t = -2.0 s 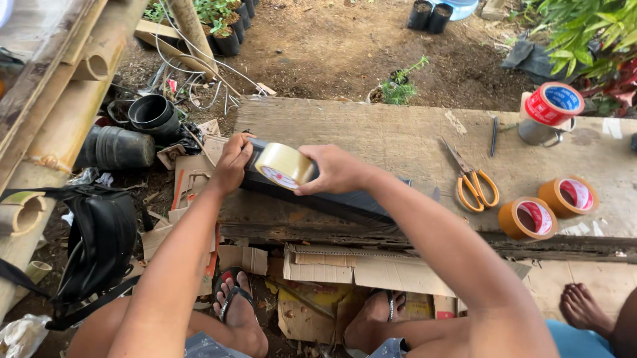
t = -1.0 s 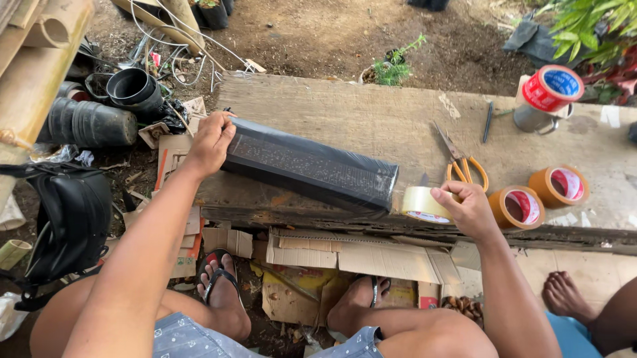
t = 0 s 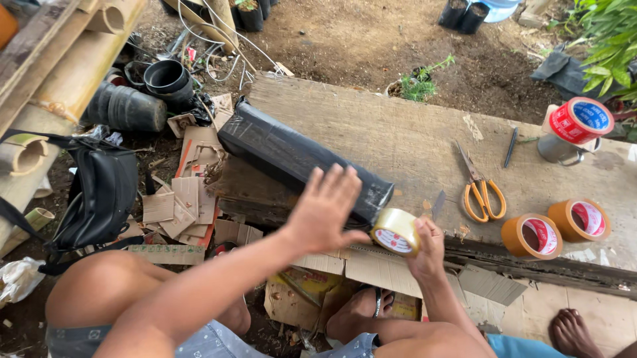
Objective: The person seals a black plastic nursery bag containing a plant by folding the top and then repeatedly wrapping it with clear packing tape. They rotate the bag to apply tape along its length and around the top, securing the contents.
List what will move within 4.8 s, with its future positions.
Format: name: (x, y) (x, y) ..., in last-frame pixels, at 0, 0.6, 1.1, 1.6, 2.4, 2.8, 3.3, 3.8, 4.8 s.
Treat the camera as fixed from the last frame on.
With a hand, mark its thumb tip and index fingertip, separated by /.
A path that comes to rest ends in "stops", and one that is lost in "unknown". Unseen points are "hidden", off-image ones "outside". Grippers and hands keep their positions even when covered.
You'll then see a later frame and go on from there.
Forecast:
long black plastic-wrapped package: (302, 162) (297, 164) (286, 159) stops
clear packing tape roll: (397, 232) (393, 236) (393, 234) (393, 233) (394, 238) (393, 251) (362, 294) (336, 139) (186, 109)
small grey cutting blade: (438, 204) (438, 204) (438, 204) (433, 199) (426, 202) (422, 203) (418, 205) (412, 208) (412, 208)
left hand: (366, 234)/(351, 173) (386, 257)/(385, 203) (412, 259)/(387, 220) (413, 253)/(389, 219) (412, 251)/(383, 220) (404, 270)/(385, 231) (372, 306)/(377, 274) (340, 154)/(342, 78) (167, 73)/(171, 70)
right hand: (420, 222)/(416, 231) (403, 221)/(403, 235) (415, 220)/(405, 229) (433, 209)/(440, 203) (396, 205)/(384, 203) (427, 206)/(429, 202) (391, 210)/(382, 221) (386, 169)/(389, 147) (313, 198)/(327, 138)

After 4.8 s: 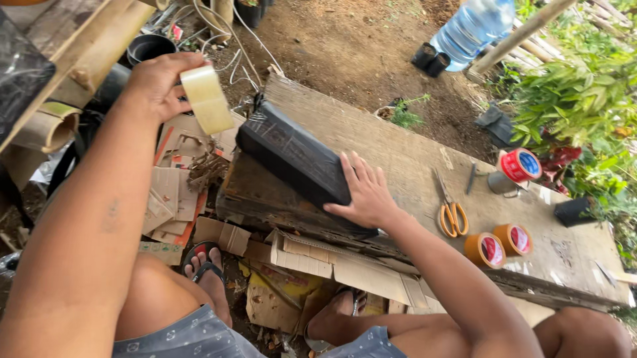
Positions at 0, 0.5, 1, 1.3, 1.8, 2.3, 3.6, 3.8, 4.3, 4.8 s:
long black plastic-wrapped package: (307, 167) (311, 174) (311, 173) (307, 169) (394, 139) (393, 150) (351, 157) (353, 157) (359, 153) (372, 170)
clear packing tape roll: (207, 99) (234, 117) (231, 106) (217, 99) (247, 88) (334, 182) (441, 76) (442, 74) (449, 73) (504, 120)
left hand: (197, 59)/(199, 56) (238, 79)/(239, 76) (219, 67)/(212, 64) (201, 61)/(192, 57) (251, 41)/(253, 36) (387, 130)/(397, 84) (376, 43)/(380, 46) (383, 62)/(384, 63) (385, 72)/(381, 82) (458, 173)/(413, 99)
right hand: (326, 209)/(346, 154) (384, 251)/(409, 206) (267, 166)/(292, 111) (266, 153)/(290, 92) (396, 134)/(500, 68) (414, 142)/(481, 75) (418, 108)/(463, 77) (436, 95)/(480, 67) (454, 93)/(504, 54) (498, 149)/(533, 107)

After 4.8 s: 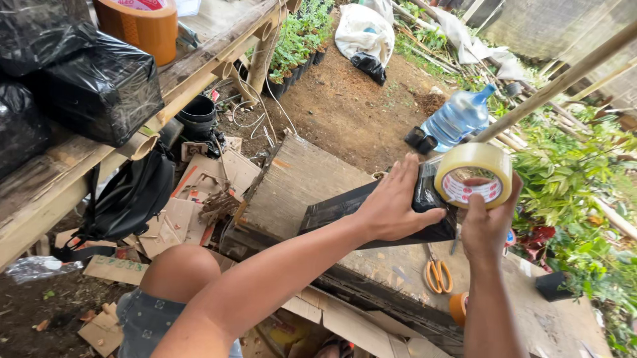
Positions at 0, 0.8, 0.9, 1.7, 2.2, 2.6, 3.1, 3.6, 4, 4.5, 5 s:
long black plastic-wrapped package: (373, 209) (356, 201) (356, 199) (352, 194) (357, 204) (363, 209) (366, 204) (362, 200) (357, 199) (366, 198) (349, 200)
clear packing tape roll: (474, 176) (399, 123) (398, 121) (388, 100) (404, 120) (412, 133) (404, 108) (431, 141) (420, 183) (404, 202) (408, 182)
left hand: (441, 213)/(407, 157) (387, 170)/(389, 139) (383, 167)/(386, 141) (389, 136)/(362, 138) (392, 157)/(363, 117) (382, 169)/(394, 148) (393, 198)/(388, 162) (392, 188)/(382, 151) (388, 180)/(382, 152) (378, 185)/(390, 139) (370, 179)/(377, 121)
right hand: (472, 198)/(494, 168) (399, 141)/(409, 119) (394, 154)/(415, 107) (401, 78)/(394, 91) (413, 85)/(405, 108) (446, 124)/(418, 124) (420, 72)/(407, 87) (435, 103)/(430, 125) (437, 156)/(425, 172) (419, 181)/(410, 193) (421, 155)/(419, 179)

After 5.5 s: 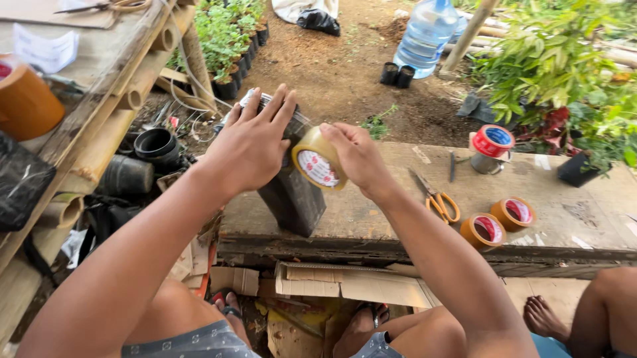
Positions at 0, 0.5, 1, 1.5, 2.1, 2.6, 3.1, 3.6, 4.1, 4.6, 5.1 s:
long black plastic-wrapped package: (284, 177) (272, 173) (259, 181) (305, 203) (304, 201) (300, 205) (304, 209) (297, 211) stops
clear packing tape roll: (320, 159) (307, 155) (256, 139) (268, 166) (268, 167) (264, 168) (264, 168) (382, 202) (398, 224) (395, 226) (394, 229)
left hand: (286, 141)/(291, 92) (260, 137)/(298, 117) (230, 177)/(236, 110) (256, 205)/(249, 155) (241, 172)/(240, 150) (243, 160)/(248, 166) (242, 162)/(245, 168) (242, 164)/(242, 171) (237, 163)/(238, 169) (237, 162)/(236, 166) (242, 163)/(237, 165)
right hand: (327, 128)/(320, 147) (356, 167)/(349, 176) (333, 190)/(329, 203) (370, 206)/(375, 216) (269, 172)/(277, 163) (267, 179)/(276, 167) (266, 183)/(272, 168) (372, 190)/(377, 199) (399, 213)/(402, 224) stops

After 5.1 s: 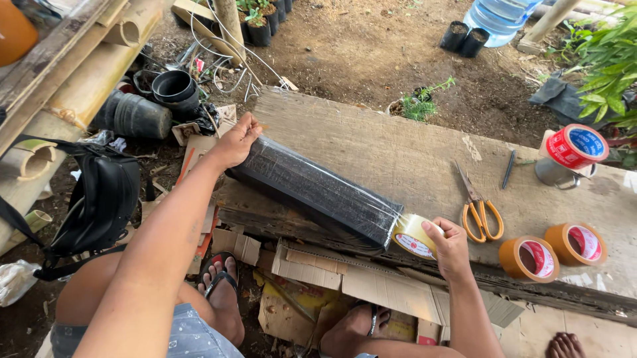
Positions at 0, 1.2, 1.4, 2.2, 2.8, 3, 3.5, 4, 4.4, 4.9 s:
clear packing tape roll: (417, 237) (434, 232) (430, 233) (423, 238) (419, 239) stops
left hand: (261, 130)/(257, 132) (263, 131)/(259, 128) (271, 131)/(272, 132) (284, 143)/(280, 142) (285, 145)/(282, 140) (286, 144)/(278, 126) (413, 249)/(383, 192) (307, 156)/(293, 134) (383, 234)/(345, 174) (289, 165)/(268, 140)
right hand: (427, 224)/(427, 235) (448, 218)/(446, 227) (448, 215)/(446, 225) (432, 224)/(433, 237) stops

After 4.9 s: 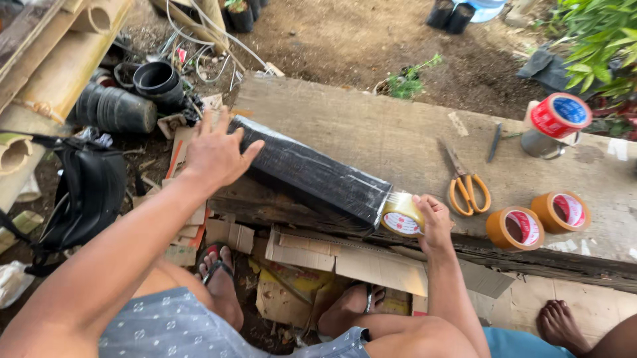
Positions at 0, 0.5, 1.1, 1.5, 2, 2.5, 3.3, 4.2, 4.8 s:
long black plastic-wrapped package: (307, 174) (300, 177) (384, 168) (356, 165) (372, 170) (357, 165) (365, 169) (324, 160) (268, 156)
clear packing tape roll: (403, 215) (400, 219) (455, 129) (384, 61) (417, 68) (477, 112) (476, 153) (389, 132) (246, 90)
left hand: (270, 152)/(248, 128) (382, 241)/(392, 180) (379, 203)/(407, 73) (357, 139)/(354, 17) (410, 129)/(412, 73) (382, 123)/(375, 79) (384, 83)/(369, 96) (347, 135)/(365, 69) (205, 113)/(221, 57)
right hand: (416, 199)/(419, 210) (407, 204)/(413, 216) (478, 92)/(458, 107) outside/(384, 42) outside/(437, 36) (497, 50)/(489, 78) (489, 108)/(474, 128) (409, 92)/(394, 103) (348, 165)/(349, 172)

